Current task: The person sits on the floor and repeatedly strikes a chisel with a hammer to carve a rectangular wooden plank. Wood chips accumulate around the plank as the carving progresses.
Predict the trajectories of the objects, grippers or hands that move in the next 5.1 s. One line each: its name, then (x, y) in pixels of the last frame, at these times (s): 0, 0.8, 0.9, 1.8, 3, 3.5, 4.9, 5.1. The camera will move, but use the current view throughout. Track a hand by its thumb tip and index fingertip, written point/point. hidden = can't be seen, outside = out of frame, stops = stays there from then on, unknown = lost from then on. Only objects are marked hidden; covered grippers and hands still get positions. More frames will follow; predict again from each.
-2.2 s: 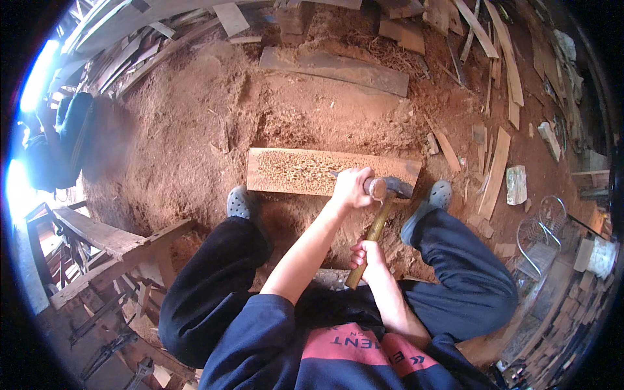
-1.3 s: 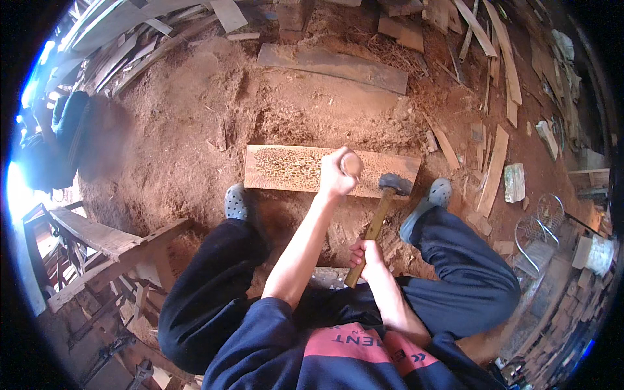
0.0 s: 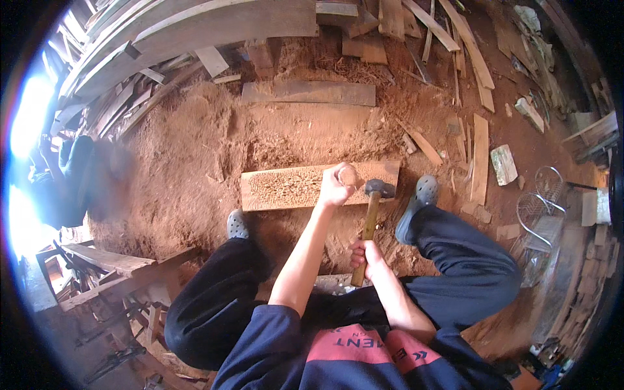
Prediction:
hammer with yellow wooden handle: (372, 213) (371, 200) (369, 198) (382, 194) (380, 200) (507, 240) hidden (383, 222)
right hand: (354, 246)/(360, 247) (380, 258)/(387, 252) (378, 258)/(384, 252) (380, 254)/(385, 250) (385, 258)/(389, 255) (411, 249)/(426, 250) unknown

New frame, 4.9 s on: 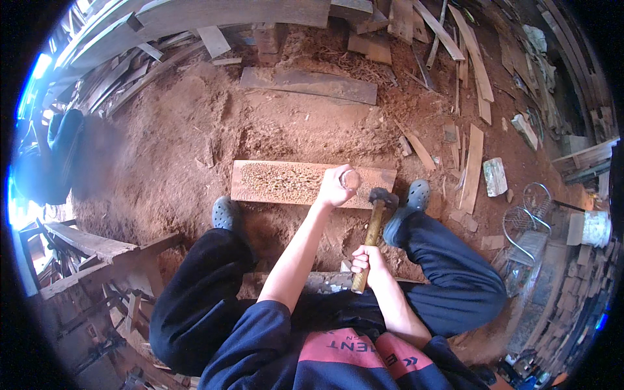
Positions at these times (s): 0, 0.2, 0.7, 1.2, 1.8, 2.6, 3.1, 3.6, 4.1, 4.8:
hammer with yellow wooden handle: hidden (375, 222) (370, 223) (368, 223) (369, 223) (368, 219) (367, 219) (367, 220) (368, 221) (392, 228)
chisel with round wooden handle: (347, 180) (345, 178) (344, 174) (338, 169) (335, 167) (303, 163) (307, 147) (385, 174) (366, 176) (353, 177)
left hand: (352, 187)/(352, 180) (351, 185)/(350, 179) (354, 185)/(350, 177) (352, 181)/(345, 173) (352, 179)/(344, 171) (314, 164)/(304, 158) (313, 135)/(307, 132) (396, 174)/(392, 165) (388, 181)/(373, 173) (372, 185)/(362, 178)

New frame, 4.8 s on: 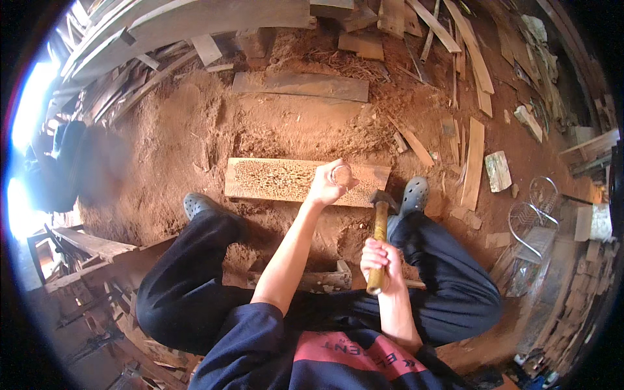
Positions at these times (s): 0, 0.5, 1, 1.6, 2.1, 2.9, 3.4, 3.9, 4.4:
hammer with yellow wooden handle: (380, 227) (386, 201) (361, 203) (506, 258) (445, 192) (503, 236) (434, 184) (371, 195) (369, 242)
left hand: (359, 183)/(349, 177) (356, 185)/(353, 176) (349, 173)/(341, 170) (351, 179)/(348, 173) (348, 179)/(344, 174) (353, 181)/(350, 171) (352, 184)/(346, 177) stops
right hand: (374, 241)/(383, 247) (380, 266)/(387, 253) (361, 260)/(369, 254) (397, 263)/(417, 265) (389, 250)/(402, 251) (392, 258)/(410, 258) (387, 259)/(399, 256) (357, 260)/(363, 256) (358, 281)/(366, 276)

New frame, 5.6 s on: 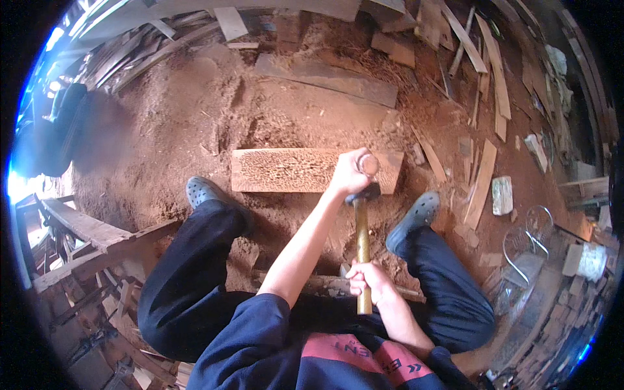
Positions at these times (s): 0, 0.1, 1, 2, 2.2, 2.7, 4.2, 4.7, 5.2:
hammer with yellow wooden handle: (362, 228) (373, 212) (371, 197) (369, 214) (370, 206) (371, 203) (506, 235) (377, 194) (425, 227)
chisel with round wooden handle: (364, 166) (364, 165) (329, 134) (370, 186) (332, 157) (332, 145) (348, 167) stops
left hand: (372, 169)/(369, 164) (373, 171)/(372, 164) (342, 122)/(331, 123) (373, 190)/(372, 181) (339, 146)/(330, 143) (364, 154)/(343, 140) (357, 171)/(354, 166) (357, 164)/(353, 160) (360, 169)/(354, 165)
right hand: (349, 273)/(359, 269) (358, 262)/(365, 259) (356, 243)/(362, 243) (353, 249)/(360, 248) (352, 248)/(360, 246) (353, 245)/(361, 242) (414, 270)/(433, 263) (374, 255)/(382, 255) (386, 253)/(390, 255)

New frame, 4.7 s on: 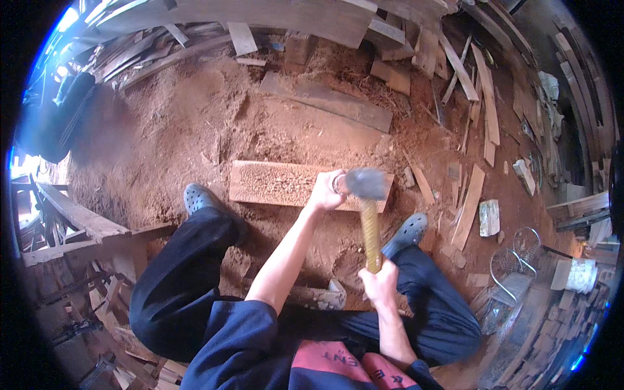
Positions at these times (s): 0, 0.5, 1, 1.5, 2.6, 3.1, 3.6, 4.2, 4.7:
hammer with yellow wooden handle: (369, 211) (413, 240) (503, 289) (497, 262) (361, 229) (360, 229) (358, 235) (362, 227) (360, 228)
chisel with round wooden handle: (340, 183) (342, 184) (341, 185) (340, 185) (340, 186) (332, 184) (349, 206) (334, 185) (351, 197)
left hand: (350, 182)/(347, 178) (354, 187)/(348, 183) (349, 189)/(346, 185) (350, 188)/(347, 184) (350, 189)/(346, 185) (344, 190)/(338, 184) (361, 213)/(358, 203) (346, 188)/(343, 183) (356, 194)/(355, 195)
right hand: (363, 268)/(371, 269) (375, 265)/(380, 267) (404, 262)/(420, 269) (402, 266)/(418, 268) (346, 269)/(349, 272) (340, 266)/(344, 266) (337, 269)/(339, 271) (338, 263)/(343, 264) (338, 264)/(343, 263)

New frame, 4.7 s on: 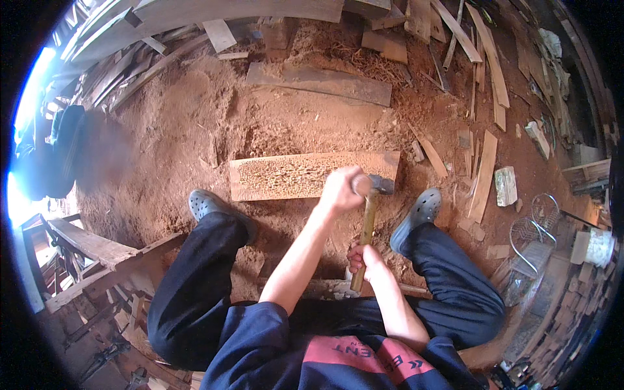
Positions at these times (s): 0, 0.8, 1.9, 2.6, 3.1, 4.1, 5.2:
hammer with yellow wooden handle: (370, 213) (374, 210) (480, 201) (523, 249) (464, 210) (380, 203) (370, 229)
chisel with round wooden handle: (355, 183) (352, 175) (345, 171) (346, 171) (344, 170) (342, 170) (361, 203)
left hand: (360, 180)/(359, 181) (367, 177)/(359, 174) (357, 172)/(352, 167) (356, 173)/(352, 168) (354, 173)/(351, 166) (355, 174)/(349, 167) (379, 213)/(371, 202)
right hand: (350, 253)/(355, 251) (356, 251)/(363, 249) (412, 259)/(424, 258) (420, 257)/(437, 260) (411, 255)/(418, 258) (364, 254)/(371, 248) (349, 253)/(358, 256)

